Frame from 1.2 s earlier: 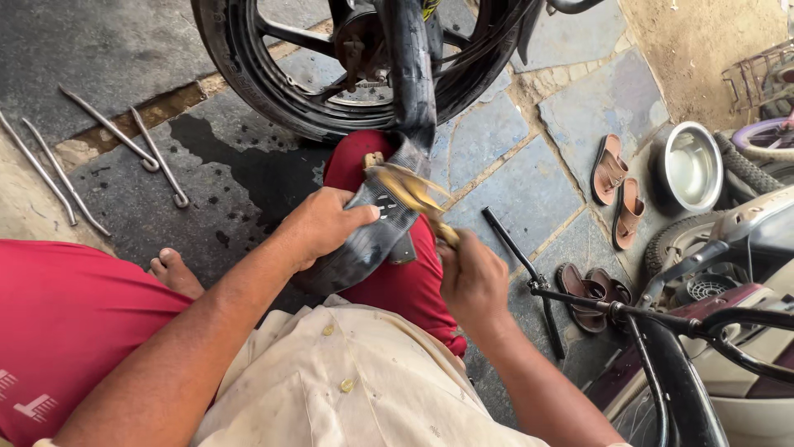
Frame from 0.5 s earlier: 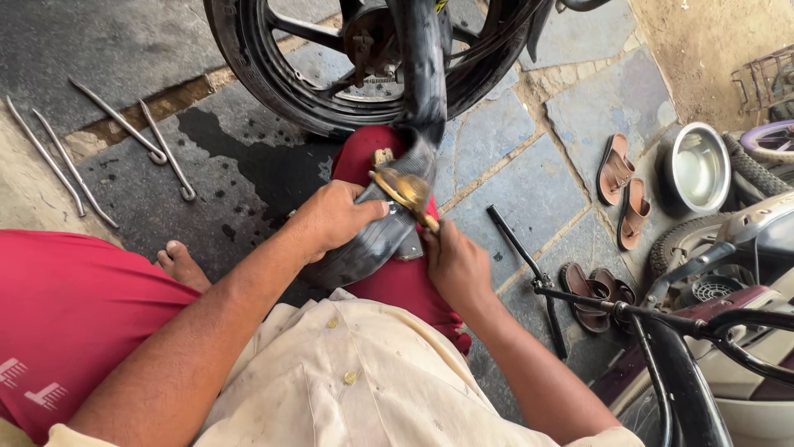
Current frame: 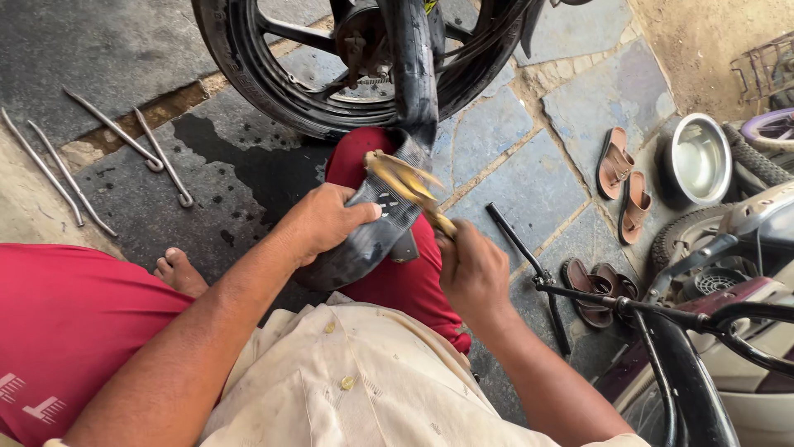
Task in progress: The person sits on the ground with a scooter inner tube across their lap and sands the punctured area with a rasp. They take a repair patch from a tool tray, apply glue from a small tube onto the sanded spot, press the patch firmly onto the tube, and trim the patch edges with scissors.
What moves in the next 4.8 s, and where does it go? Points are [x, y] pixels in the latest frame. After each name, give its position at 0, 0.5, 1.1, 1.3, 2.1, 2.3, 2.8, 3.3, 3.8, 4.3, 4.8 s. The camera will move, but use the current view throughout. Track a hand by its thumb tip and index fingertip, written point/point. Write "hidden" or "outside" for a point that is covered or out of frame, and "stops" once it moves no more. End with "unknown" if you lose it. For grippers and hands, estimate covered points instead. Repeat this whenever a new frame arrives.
brass-handled scissors: [416, 194] [399, 189] [400, 191] [406, 198] [418, 195] [408, 199] [424, 216] [415, 204] [404, 214] [434, 232] [402, 200]
left hand: [377, 211]/[373, 216] [380, 210]/[375, 216] [379, 211]/[371, 216] [380, 212]/[372, 216] [378, 213]/[370, 218] [379, 210]/[373, 215] [374, 230]/[379, 221] [382, 228]/[381, 221] stops
right hand: [433, 233]/[442, 230] [428, 233]/[441, 234] [429, 234]/[441, 234] [437, 233]/[445, 231] [436, 239]/[444, 240] [431, 240]/[443, 239] [437, 241]/[446, 241] [434, 246]/[446, 248] [431, 253]/[446, 256] [437, 247]/[445, 246] [434, 242]/[446, 244]

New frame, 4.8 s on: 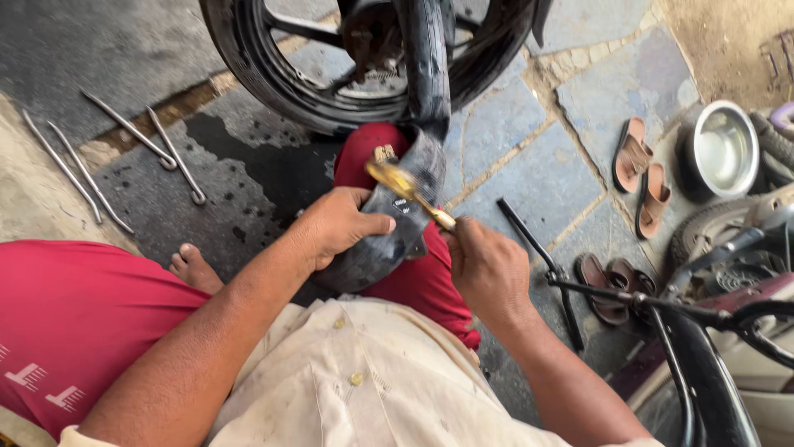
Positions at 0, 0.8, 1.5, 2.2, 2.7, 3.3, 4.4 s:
brass-handled scissors: [411, 195] [415, 193] [413, 187] [433, 197] [416, 198] [413, 205] [453, 226]
black rubber inner tube: [401, 214] [401, 217] [398, 209] [398, 212] [398, 213] [396, 212] [395, 194]
flat grey rasp: [418, 248] [418, 248] [418, 248] [418, 248] [418, 248] [418, 248] [456, 248]
left hand: [393, 227]/[393, 217] [389, 227]/[392, 220] [387, 225]/[390, 218] [387, 226]/[388, 221] [389, 225]/[389, 217] [391, 224]/[390, 216] [385, 206]/[386, 199]
right hand: [443, 237]/[456, 239] [447, 234]/[458, 236] [447, 231]/[459, 234] [448, 236]/[457, 234] [445, 240]/[458, 242] [445, 245]/[460, 248] [470, 278]/[476, 248]

